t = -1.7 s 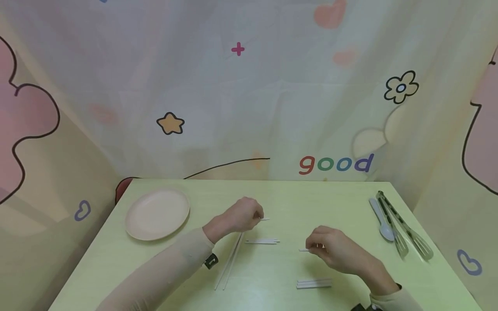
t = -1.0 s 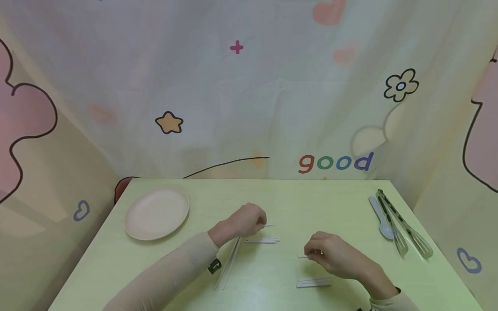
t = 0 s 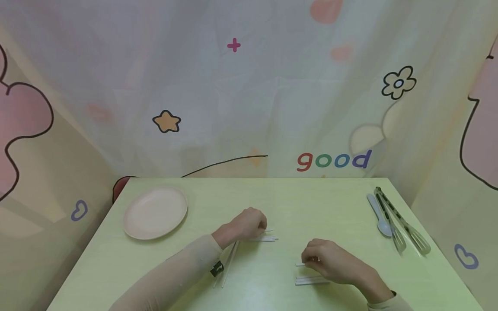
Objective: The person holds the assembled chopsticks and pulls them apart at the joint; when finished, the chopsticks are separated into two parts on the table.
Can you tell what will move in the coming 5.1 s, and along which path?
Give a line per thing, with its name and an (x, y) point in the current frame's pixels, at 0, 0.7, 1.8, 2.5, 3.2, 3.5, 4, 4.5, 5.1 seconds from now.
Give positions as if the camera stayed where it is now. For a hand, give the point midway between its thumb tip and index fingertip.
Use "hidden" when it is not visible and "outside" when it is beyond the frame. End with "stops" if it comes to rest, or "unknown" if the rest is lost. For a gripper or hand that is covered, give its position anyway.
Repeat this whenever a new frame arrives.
left hand: (266, 225) (267, 228) (267, 229) (268, 229) (264, 226) (255, 228) (233, 236) (229, 254) (224, 256)

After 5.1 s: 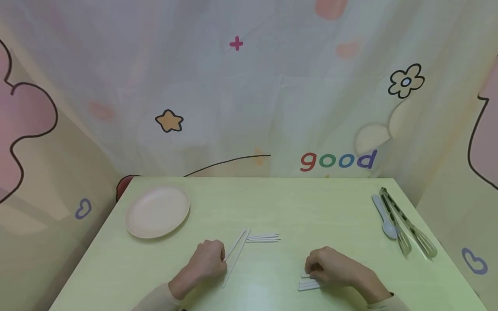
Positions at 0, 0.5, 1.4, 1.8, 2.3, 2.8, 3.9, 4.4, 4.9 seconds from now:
white two-piece chopstick (tip section): (227, 257) (225, 257) (224, 254) (224, 244) (228, 238) (234, 231) (248, 217) (256, 213) (262, 211)
left hand: (226, 256) (224, 256) (221, 253) (222, 243) (225, 236) (229, 229) (243, 215) (249, 210) (256, 208)
right hand: (308, 268) (307, 268) (307, 264) (307, 254) (303, 240) (302, 233) (297, 216) (294, 208) (291, 206)

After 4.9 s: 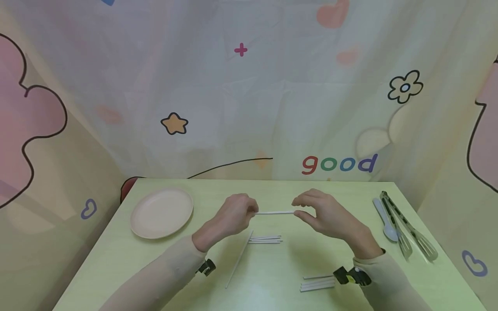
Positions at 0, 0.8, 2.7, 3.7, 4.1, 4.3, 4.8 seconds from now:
white two-piece chopstick (tip section): (265, 213) (269, 212) hidden (237, 202) (242, 203) (246, 202) (254, 205)
white chopstick half (thick handle): hidden hidden (337, 206) (314, 215) (313, 216) (313, 217) (314, 224)
right hand: (294, 207) (286, 206) (329, 204) (311, 211) (310, 212) (310, 214) (311, 219)

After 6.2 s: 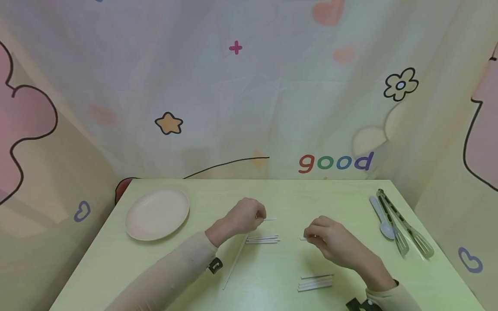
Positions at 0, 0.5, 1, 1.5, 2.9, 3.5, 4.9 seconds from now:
white two-piece chopstick (tip section): (266, 219) (267, 222) (268, 225) (267, 228) (268, 231) stops
white chopstick half (thick handle): (308, 238) (308, 243) (307, 246) (307, 249) (308, 256) (309, 257) (310, 264)
left hand: (265, 214) (267, 217) (267, 220) (267, 222) (268, 226) stops
right hand: (306, 235) (306, 237) (305, 240) (304, 243) (305, 249) (306, 250) (306, 257)

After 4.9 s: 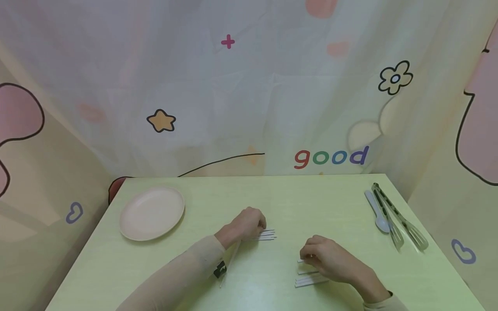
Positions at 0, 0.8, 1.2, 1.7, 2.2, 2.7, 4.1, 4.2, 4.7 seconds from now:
left hand: (265, 224) (253, 221) (247, 227) (239, 243) (235, 254) (234, 259) (230, 259) stops

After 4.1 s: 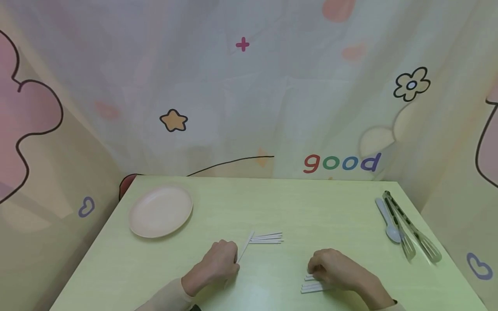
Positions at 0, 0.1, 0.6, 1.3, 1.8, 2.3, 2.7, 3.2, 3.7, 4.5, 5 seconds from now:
white two-piece chopstick: (240, 258) (241, 257) (239, 256) (238, 252) (240, 244) (242, 233) (242, 228) (245, 221) (249, 214) (252, 205) (257, 204)
left hand: (237, 260) (237, 260) (235, 258) (236, 250) (237, 243) (239, 234) (240, 227) (241, 221) (245, 215) (246, 205) (250, 203)
right hand: (310, 266) (310, 266) (309, 266) (311, 264) (312, 255) (313, 245) (313, 235) (311, 229) (310, 218) (307, 205) (303, 199)

